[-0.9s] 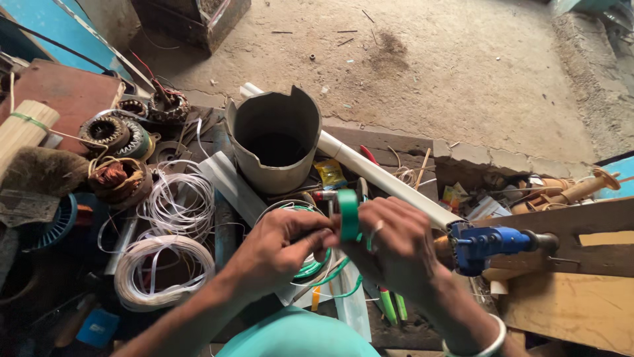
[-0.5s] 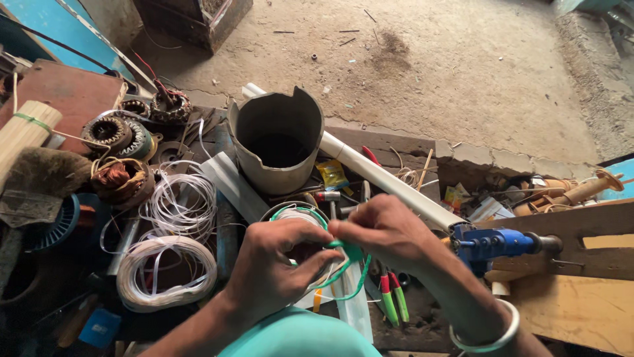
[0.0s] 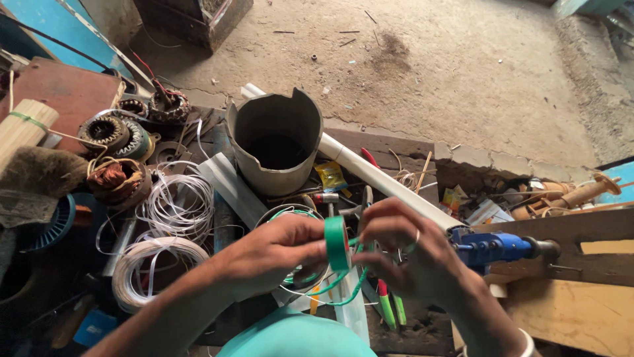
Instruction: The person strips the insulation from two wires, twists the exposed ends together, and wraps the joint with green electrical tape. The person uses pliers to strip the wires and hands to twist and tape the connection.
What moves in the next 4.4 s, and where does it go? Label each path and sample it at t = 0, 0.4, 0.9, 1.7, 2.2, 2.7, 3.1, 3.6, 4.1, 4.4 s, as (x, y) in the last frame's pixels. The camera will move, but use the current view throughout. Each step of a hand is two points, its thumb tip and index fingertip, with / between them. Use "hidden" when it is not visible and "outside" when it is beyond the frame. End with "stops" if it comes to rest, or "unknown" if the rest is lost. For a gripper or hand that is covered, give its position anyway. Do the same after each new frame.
green electrical tape roll: (337, 244) (356, 211) (359, 263) (362, 256) (360, 212) (347, 275) (350, 224) (352, 270) (344, 212) (348, 255)
spliced green wire: (339, 278) (347, 268) (334, 285) (346, 276) (348, 271) (365, 281) (348, 277) (339, 286) (349, 274) (345, 283)
left hand: (335, 252)/(346, 264) (337, 253)/(338, 245) (332, 248)/(336, 252) (339, 250)/(341, 236) (330, 251)/(331, 249) (346, 254)/(341, 247) (333, 257)/(344, 259) (326, 260)/(328, 249) (331, 269)/(330, 259) (335, 253)/(331, 238)
right hand: (357, 256)/(360, 234) (343, 227)/(367, 238) (363, 243)/(367, 238) (357, 229)/(364, 249) (343, 237)/(359, 234) (356, 239)/(366, 262) (342, 253)/(360, 238) (350, 235)/(359, 248) (338, 233)/(344, 240) (347, 227)/(354, 241)

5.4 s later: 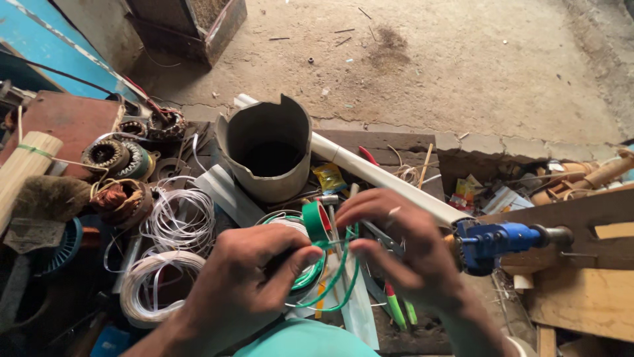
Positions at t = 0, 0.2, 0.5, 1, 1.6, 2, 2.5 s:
green electrical tape roll: (317, 222) (317, 221) (333, 269) (343, 270) (416, 209) (383, 230) (387, 245)
spliced green wire: (343, 260) (350, 263) (352, 264) (329, 284) (332, 255) (352, 273) (347, 276)
left hand: (309, 257)/(303, 253) (306, 251)/(305, 217) (313, 245)/(317, 240) (345, 230)/(326, 240) (326, 227)/(313, 239) (330, 265)/(320, 237) (336, 273)/(315, 295)
right hand: (350, 237)/(354, 233) (343, 242)/(348, 237) (347, 251)/(360, 239) (349, 267)/(321, 237) (358, 251)/(338, 237) (411, 243)/(363, 228) (402, 271)/(366, 241)

